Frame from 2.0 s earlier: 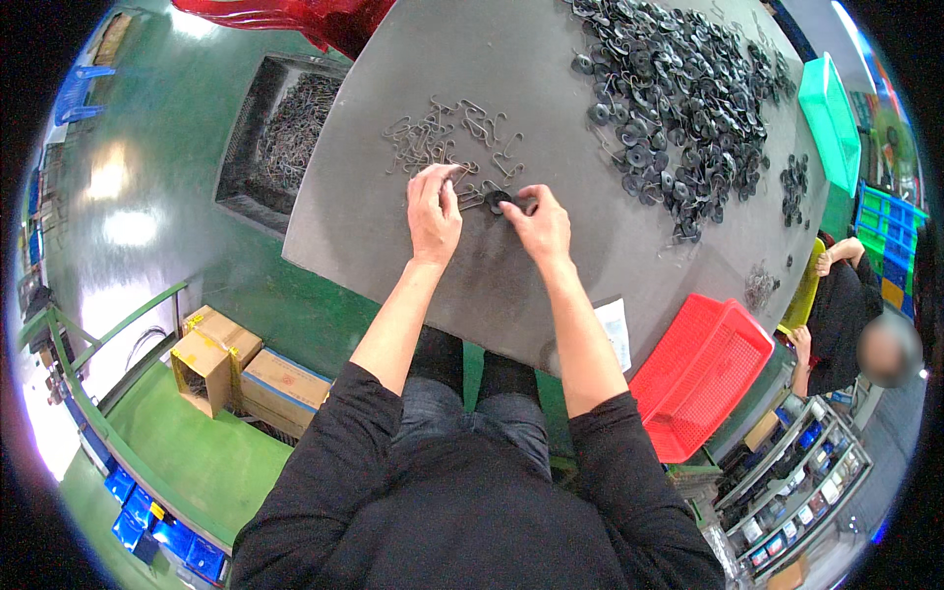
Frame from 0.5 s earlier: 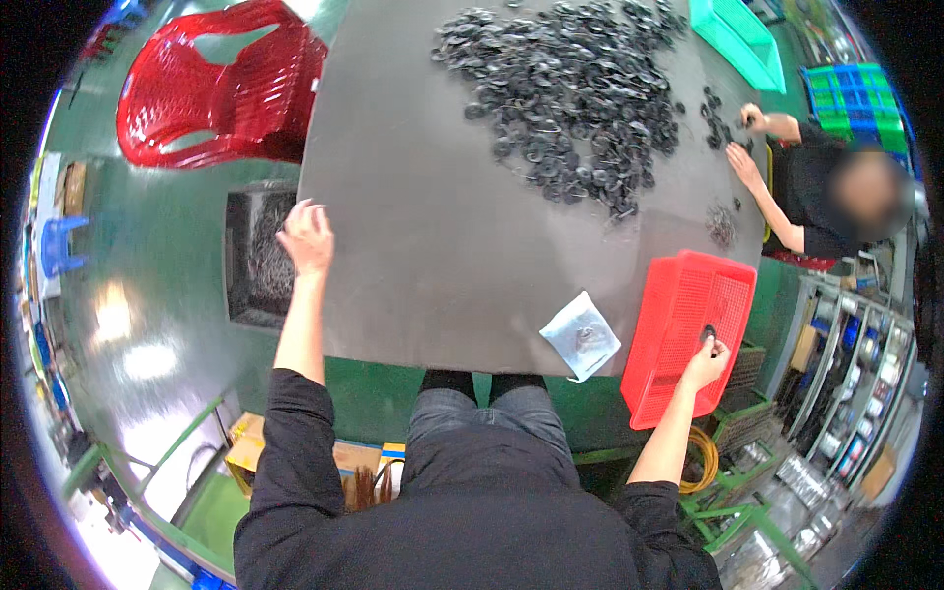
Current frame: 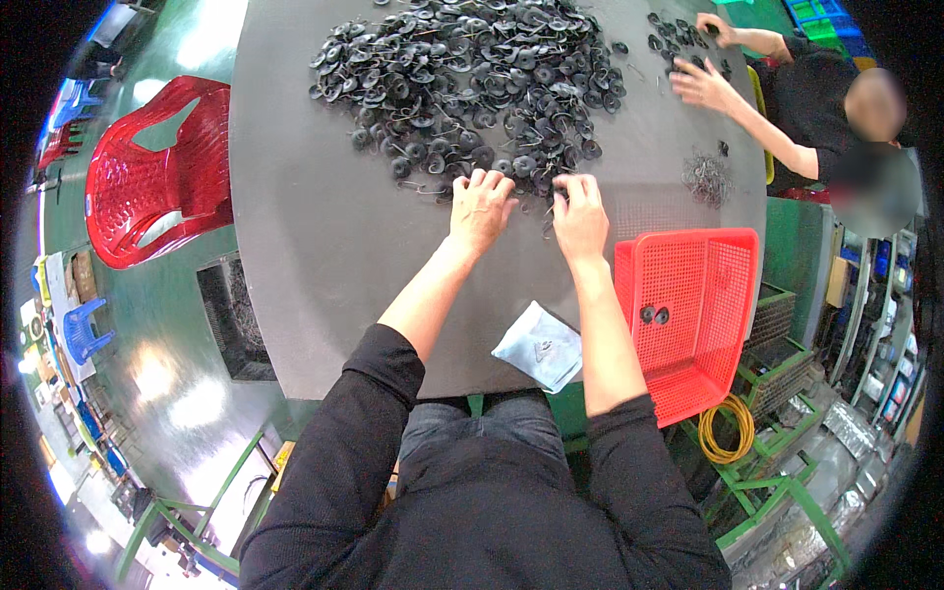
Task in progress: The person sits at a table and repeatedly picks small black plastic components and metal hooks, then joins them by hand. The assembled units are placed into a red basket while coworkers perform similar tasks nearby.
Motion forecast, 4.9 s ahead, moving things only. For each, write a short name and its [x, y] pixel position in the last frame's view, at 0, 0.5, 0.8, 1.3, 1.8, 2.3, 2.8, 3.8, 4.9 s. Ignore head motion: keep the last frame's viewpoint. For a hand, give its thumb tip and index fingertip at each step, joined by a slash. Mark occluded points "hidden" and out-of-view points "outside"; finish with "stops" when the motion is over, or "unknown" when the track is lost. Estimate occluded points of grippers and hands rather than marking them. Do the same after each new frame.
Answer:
black plastic disc: hidden hidden [494, 227] [472, 280] [472, 280] [472, 280] [472, 280] [472, 282] [497, 270]
black plastic disc: hidden hidden [510, 251] [504, 280] [504, 280] [504, 280] [504, 280] [508, 278] [494, 283]
left hand: [512, 200]/[510, 186] [412, 206]/[412, 197] [393, 214]/[393, 208] [451, 220]/[445, 211] [513, 195]/[519, 178] [508, 186]/[508, 177] [464, 198]/[466, 193] [435, 214]/[428, 203] [480, 294]/[471, 289]
right hand: [556, 196]/[559, 183] [488, 211]/[491, 206] [500, 213]/[501, 211] [557, 180]/[555, 172] [558, 214]/[559, 226] [545, 203]/[553, 200] [517, 198]/[521, 189] [476, 295]/[484, 286] [502, 288]/[508, 284]

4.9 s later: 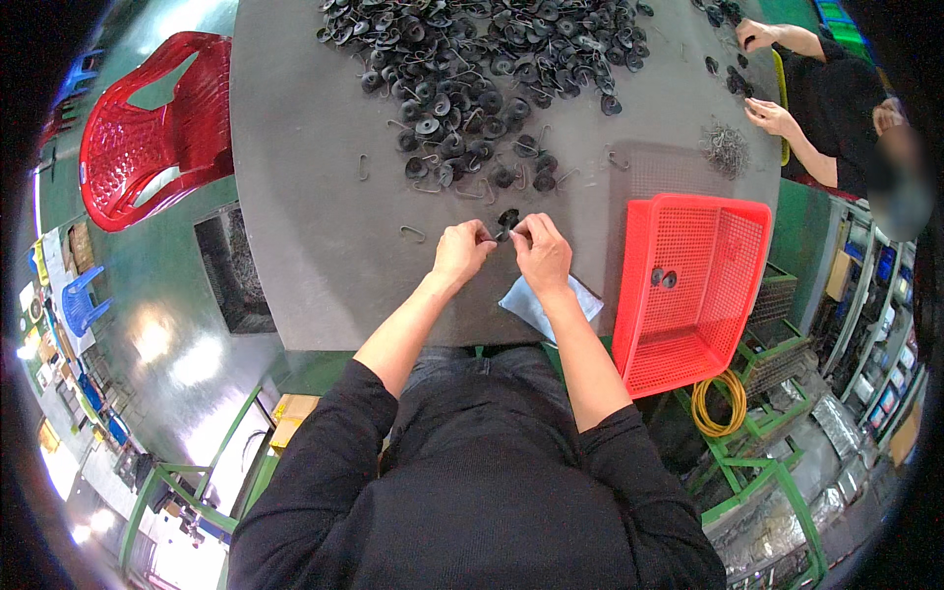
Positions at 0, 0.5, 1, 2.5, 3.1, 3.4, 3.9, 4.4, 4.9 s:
left hand: [488, 244]/[479, 238] [417, 210]/[412, 202] [469, 143]/[450, 138] [426, 173]/[416, 186] [447, 147]/[442, 138] [471, 141]/[472, 125] [479, 165]/[478, 153] [429, 159]/[426, 149] [432, 163]/[427, 152]
right hand: [512, 238]/[519, 235] [445, 176]/[444, 172] [500, 199]/[503, 204] [524, 102]/[527, 102] [522, 159]/[531, 150] [506, 136]/[510, 129] [514, 144]/[516, 132] [500, 151]/[507, 141] [543, 143]/[540, 139]

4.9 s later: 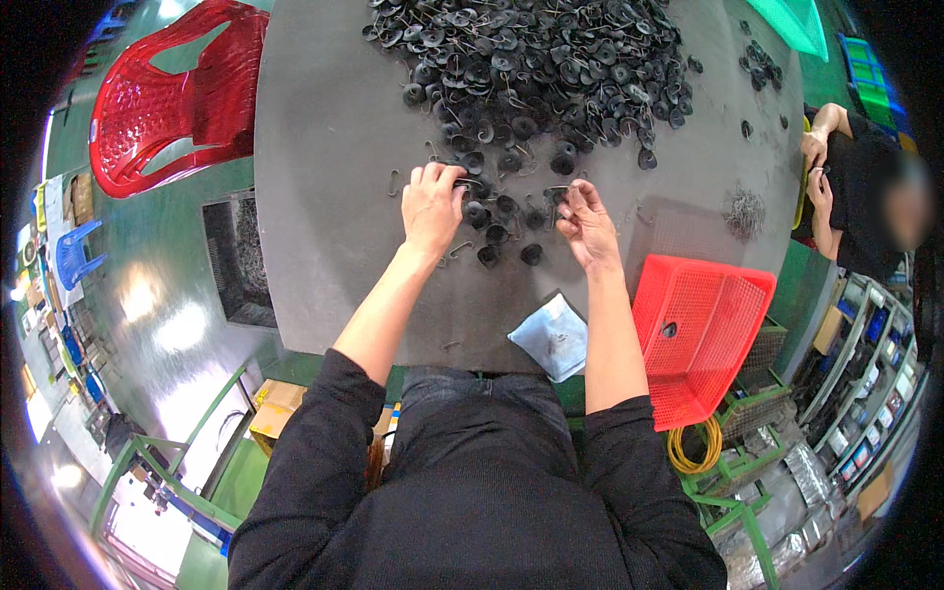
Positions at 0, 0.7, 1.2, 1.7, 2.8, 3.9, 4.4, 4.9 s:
left hand: [463, 190]/[460, 178] [408, 191]/[399, 181] [464, 234]/[458, 228] [445, 241]/[454, 229] [413, 193]/[424, 184] [438, 189]/[424, 178] [411, 190]/[394, 188] [398, 212]/[387, 208]
right hand: [577, 189]/[575, 184] [483, 183]/[487, 164] [495, 168]/[497, 168] [486, 165]/[483, 163] [483, 188]/[492, 181] [468, 153]/[469, 132] [446, 203]/[452, 186] [462, 214]/[465, 202]

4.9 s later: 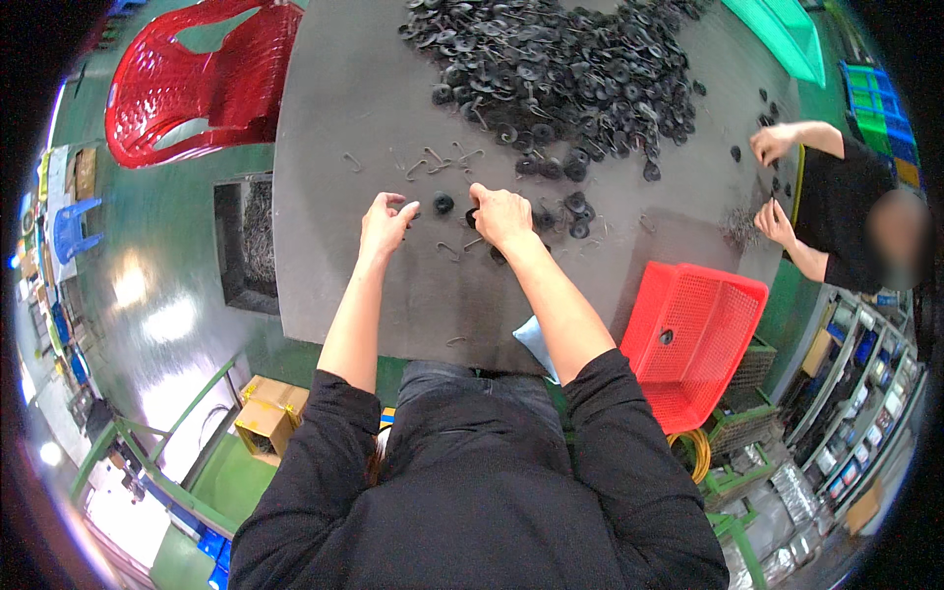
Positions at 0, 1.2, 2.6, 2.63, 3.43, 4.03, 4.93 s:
handful of black plastic discs: hidden hidden hidden hidden [509, 230] [513, 234] [649, 300]
left hand: [414, 205]/[402, 201] [548, 178]/[551, 160] [569, 191]/[556, 177] [570, 194]/[558, 178] [581, 246]/[576, 226] [501, 220]/[484, 213] [618, 282]/[608, 268]
right hand: [475, 212]/[478, 200] [664, 240]/[670, 228] [617, 183]/[618, 183] [610, 182]/[617, 180] [569, 178]/[580, 178] [529, 240]/[543, 231] [639, 301]/[645, 295]

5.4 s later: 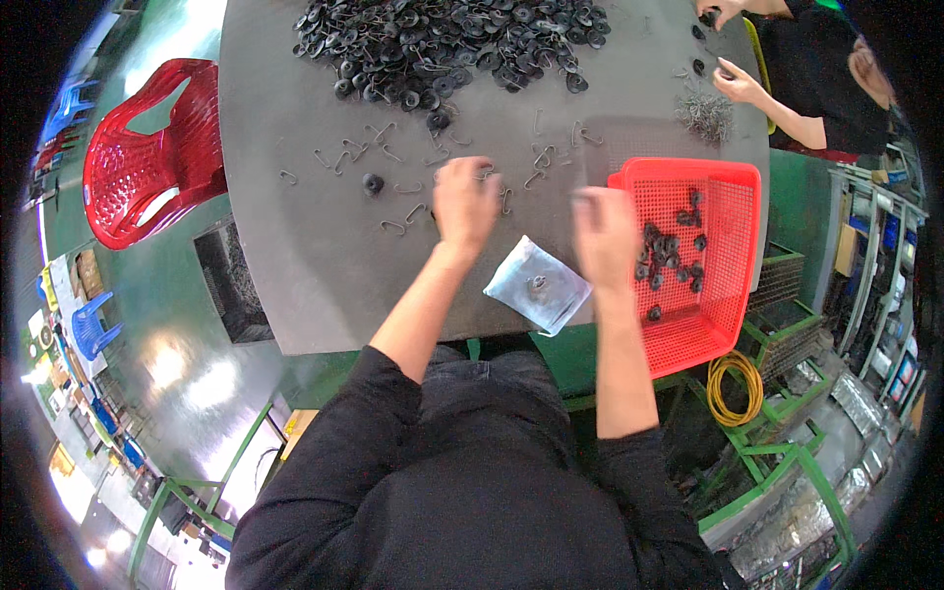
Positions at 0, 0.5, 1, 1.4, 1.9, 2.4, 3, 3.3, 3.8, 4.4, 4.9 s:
handful of black plastic discs: [450, 211] [443, 219] [455, 287] [472, 261] [593, 276] [688, 290] hidden hidden hidden hidden hidden
black plastic disc: [438, 119] [438, 119] [438, 119] [438, 119] [438, 119] [438, 119] [438, 119] [438, 119] [313, 173] [305, 202] [337, 191]
bunch of metal hooks: [386, 155] [386, 155] [386, 155] [386, 155] [386, 155] [386, 155] [336, 206] [348, 202] [348, 202] [349, 191] [337, 223]
left hand: [501, 182]/[492, 164] [437, 219]/[428, 208] [369, 214]/[372, 211] [403, 197]/[389, 189] [540, 253]/[556, 227] [579, 159]/[583, 128] [449, 295]/[453, 261] [446, 264]/[443, 227] [467, 251]/[468, 215] [390, 140]/[366, 112] [425, 235]/[414, 200]
right hand: [583, 208]/[593, 195] [470, 224]/[477, 205] [432, 273]/[439, 275] [471, 224]/[461, 241] [545, 202]/[520, 206] [700, 270]/[691, 271] [579, 180]/[579, 171] [440, 210]/[458, 179] [317, 180]/[322, 165] [310, 198]/[318, 188] [344, 182]/[349, 178]

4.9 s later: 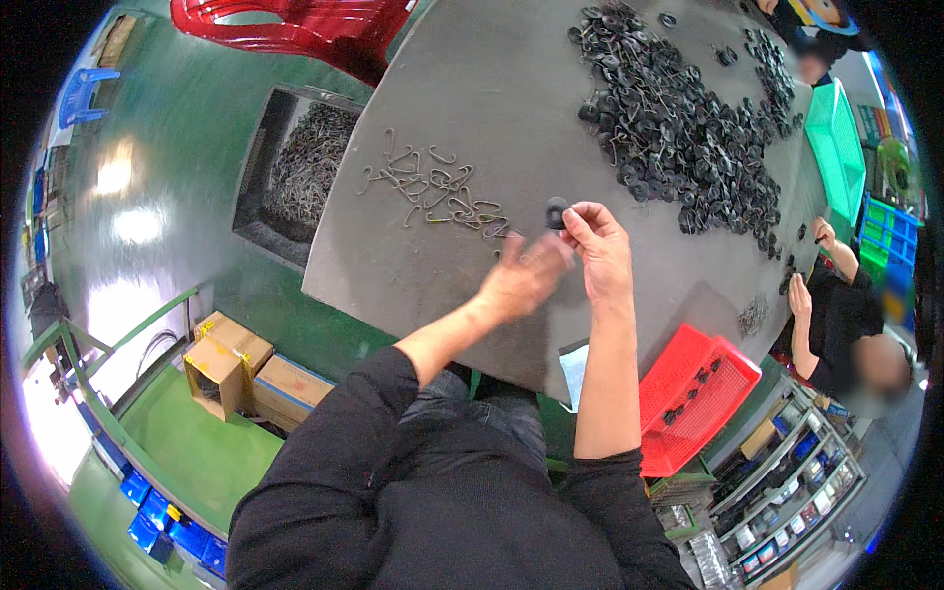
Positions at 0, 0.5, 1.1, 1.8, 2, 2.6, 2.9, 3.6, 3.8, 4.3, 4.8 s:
black plastic disc: [558, 215] [610, 283] hidden hidden hidden hidden hidden hidden hidden hidden hidden
black disc with metal hook: hidden hidden hidden hidden hidden [631, 248] [640, 267] [589, 285] stops
left hand: [538, 278]/[553, 244] [400, 156]/[398, 124] [538, 142]/[543, 114] [356, 149]/[330, 130] [487, 107]/[477, 70] [612, 195]/[641, 187] [639, 196]/[649, 192] [622, 207]/[637, 195] [600, 232]/[606, 212] [607, 220]/[618, 211] [615, 206]/[605, 189]
right hand: [570, 214]/[571, 211] [626, 286]/[628, 281] [700, 356]/[712, 352] [619, 185]/[626, 186] [607, 238]/[613, 238] [652, 257]/[657, 260] [660, 277]/[660, 279] [652, 299]/[640, 299] [645, 288]/[635, 284] [639, 228]/[640, 227] [635, 230]/[635, 232]

